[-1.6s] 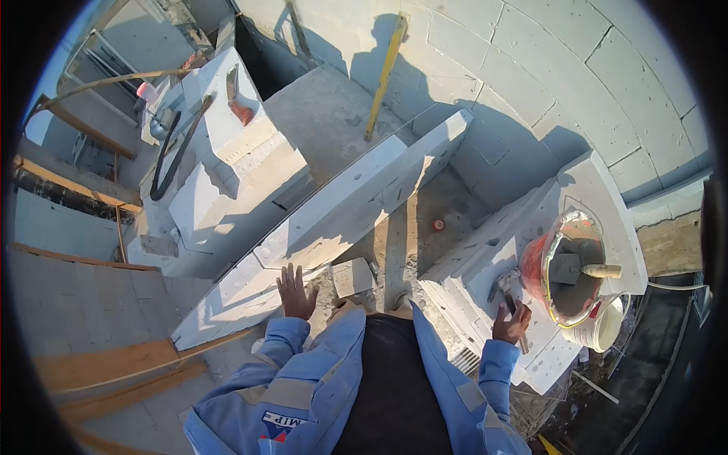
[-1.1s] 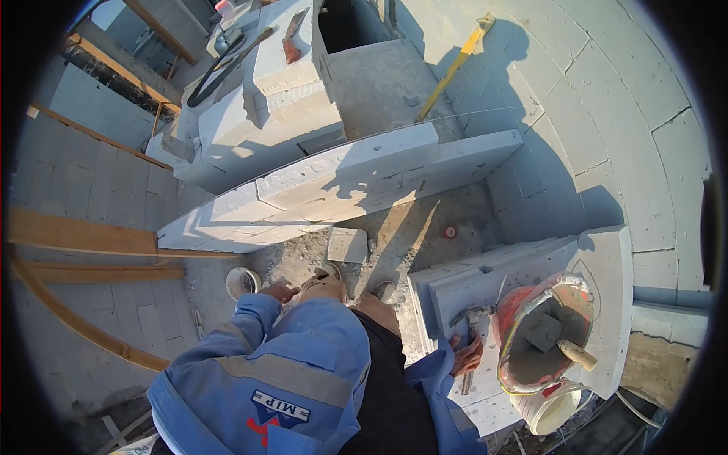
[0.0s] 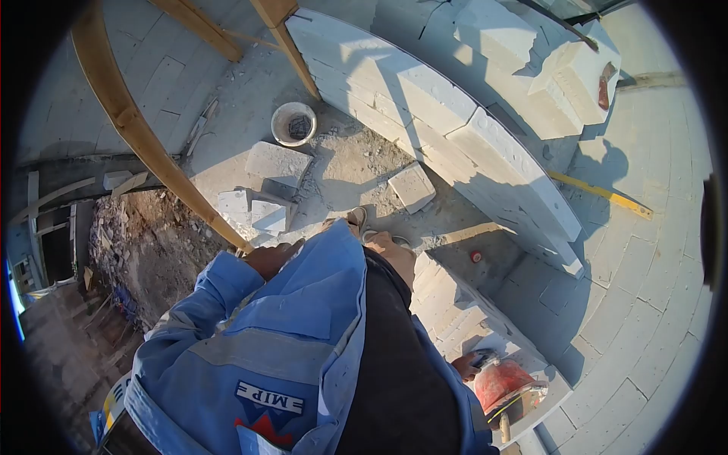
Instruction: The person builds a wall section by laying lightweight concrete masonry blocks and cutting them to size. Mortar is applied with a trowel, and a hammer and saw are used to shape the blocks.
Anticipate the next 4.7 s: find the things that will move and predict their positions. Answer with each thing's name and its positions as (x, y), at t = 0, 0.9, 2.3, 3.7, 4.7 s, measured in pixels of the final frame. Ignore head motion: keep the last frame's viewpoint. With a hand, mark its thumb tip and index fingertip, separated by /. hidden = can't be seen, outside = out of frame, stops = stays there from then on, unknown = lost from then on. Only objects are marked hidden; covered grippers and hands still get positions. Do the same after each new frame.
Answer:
machete with wooden handle: (605, 84) (605, 84) (605, 84) (605, 84) (620, 77)

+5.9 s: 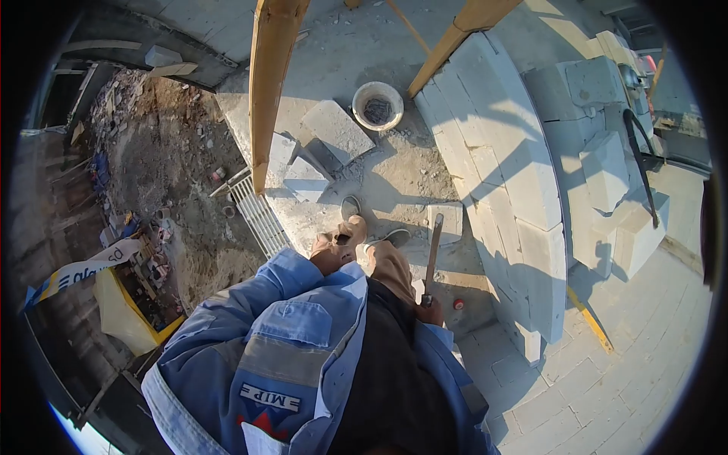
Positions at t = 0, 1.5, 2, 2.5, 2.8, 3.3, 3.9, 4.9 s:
machete with wooden handle: (433, 253) (424, 187) (421, 186) (425, 161) (424, 160) (429, 163) (456, 253) (452, 254)
long white concrete block: (338, 131) (359, 152) (374, 158) (391, 165) (391, 166) (387, 169) (394, 175) (392, 178)
left hand: (352, 263)/(348, 262) (325, 145)/(316, 141) (342, 155)/(333, 153) (360, 163)/(355, 163) (367, 164)/(360, 164) (372, 178)/(375, 153) (387, 183)/(396, 165) (382, 188)/(390, 167)
right hand: (413, 303)/(423, 301) (413, 212)/(419, 213) (411, 211)/(416, 212) (412, 185)/(421, 180) (414, 183)/(421, 182) (427, 193)/(433, 186) (439, 270)/(442, 272) (423, 208)/(430, 207)

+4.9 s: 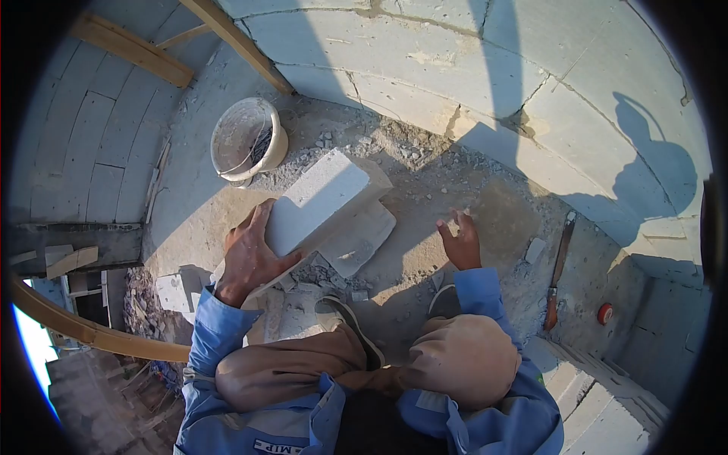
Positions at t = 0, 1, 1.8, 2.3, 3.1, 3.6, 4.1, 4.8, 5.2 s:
machete with wooden handle: (561, 259) (439, 209) (415, 140) (412, 162) (440, 158) (374, 187) (391, 188) (364, 190) (361, 194)
long white concrete block: (301, 218) (312, 240) (309, 245) (303, 255) (318, 241) (304, 247) (288, 258) (315, 241) (315, 241)
left hand: (297, 255)/(273, 200) (299, 275)/(280, 225) (307, 275)/(282, 230) (313, 278)/(304, 217) (332, 258)/(326, 201) (328, 258)/(323, 203) (326, 260)/(323, 207) (333, 258)/(327, 201) unknown
right hand: (442, 224)/(455, 212) (461, 262)/(457, 266) (440, 231)/(421, 238) (423, 237)/(416, 245) (433, 240)/(423, 248) (410, 243)/(411, 250) (422, 238)/(418, 253) (409, 242)/(411, 253) (407, 249)/(411, 258)

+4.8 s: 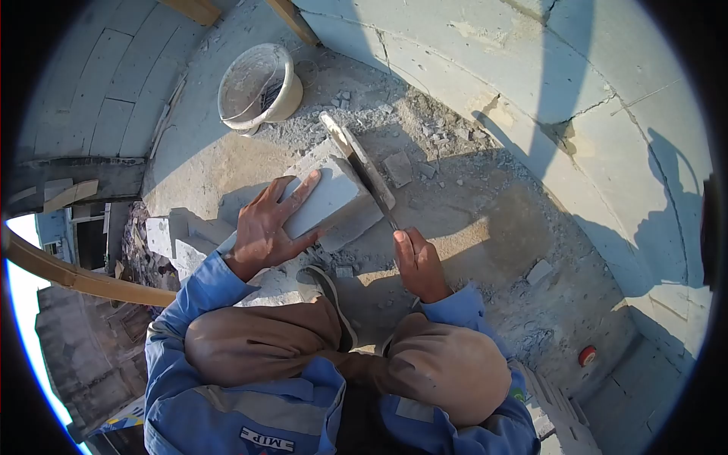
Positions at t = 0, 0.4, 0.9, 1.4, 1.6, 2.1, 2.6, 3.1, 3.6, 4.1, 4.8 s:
machete with wooden handle: (362, 171) (354, 175) (359, 169) (374, 145) (362, 173) (371, 173) (373, 147) (390, 136) (368, 175) (376, 179) (373, 181)
long white concrete block: (298, 216) (299, 216) (300, 215) (308, 215) (308, 214) (297, 217) (309, 216) (315, 213) (308, 216) (312, 214) (318, 213)
right hand: (405, 237)/(405, 248) (400, 246)/(404, 255) (400, 240)/(402, 251) (412, 242)/(411, 249) (398, 234)/(403, 241) (405, 240)/(405, 250) (413, 243)/(410, 248) (421, 251)/(414, 252) (401, 229)/(404, 240) (400, 230)/(404, 239) (400, 235)/(404, 242)

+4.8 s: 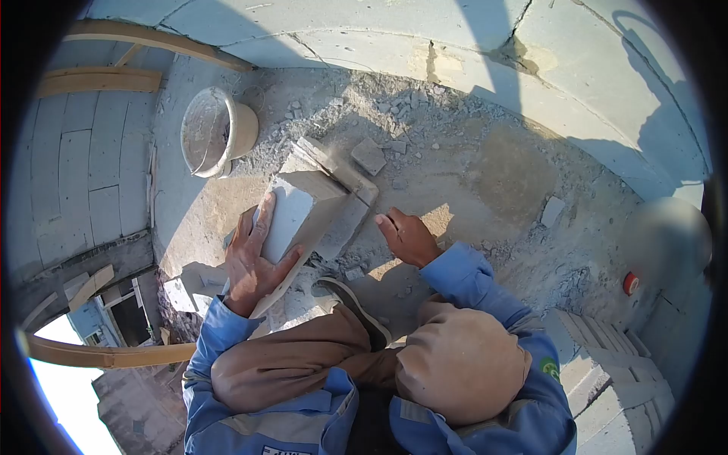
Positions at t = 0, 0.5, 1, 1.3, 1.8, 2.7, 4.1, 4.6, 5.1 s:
machete with wooden handle: (339, 180) (342, 182) (337, 158) (350, 182) (326, 163) (324, 179) (309, 164) (317, 163) (340, 181)
long white concrete block: (287, 233) (293, 225) (269, 241) (263, 246) (267, 247) (281, 240) (292, 236) stops
right hand: (382, 223)/(393, 228) (382, 216)/(393, 223) (387, 208)/(392, 224) (384, 209)/(393, 223) (383, 210)/(389, 226) (369, 217)/(381, 224) (373, 221)/(380, 224) (374, 216)/(381, 220) (378, 211)/(386, 219)

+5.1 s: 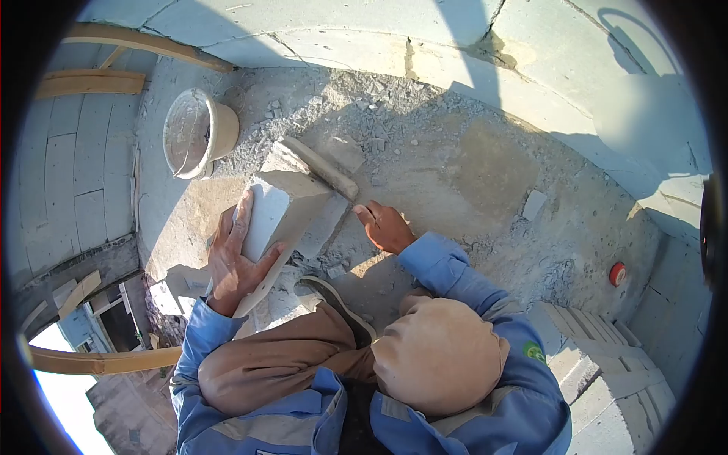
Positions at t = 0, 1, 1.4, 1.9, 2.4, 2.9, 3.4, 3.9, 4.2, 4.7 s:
machete with wooden handle: (318, 179) (303, 165) (305, 166) (287, 133) (303, 171) (277, 151) (274, 163) (273, 153) (314, 180) (268, 168)
long white concrete block: (270, 231) (272, 230) (266, 230) (244, 240) (247, 239) (245, 239) (245, 244) (251, 246) (256, 241) (262, 236)
left hand: (279, 247)/(247, 191) (279, 250)/(248, 195) (277, 247)/(246, 192) (272, 248)/(219, 191) (272, 249)/(224, 195) (273, 248)/(225, 194) (271, 249)/(225, 195) (275, 248)/(227, 193) (277, 243)/(229, 187) (281, 245)/(233, 189)
right hand: (357, 208)/(366, 215) (355, 207)/(361, 215) (355, 208)/(363, 218) (347, 214)/(354, 226) (355, 217)/(366, 232) (343, 214)/(350, 231) (337, 214)/(351, 231) (344, 217)/(352, 229) (356, 214)/(366, 222) (337, 227)/(350, 229)

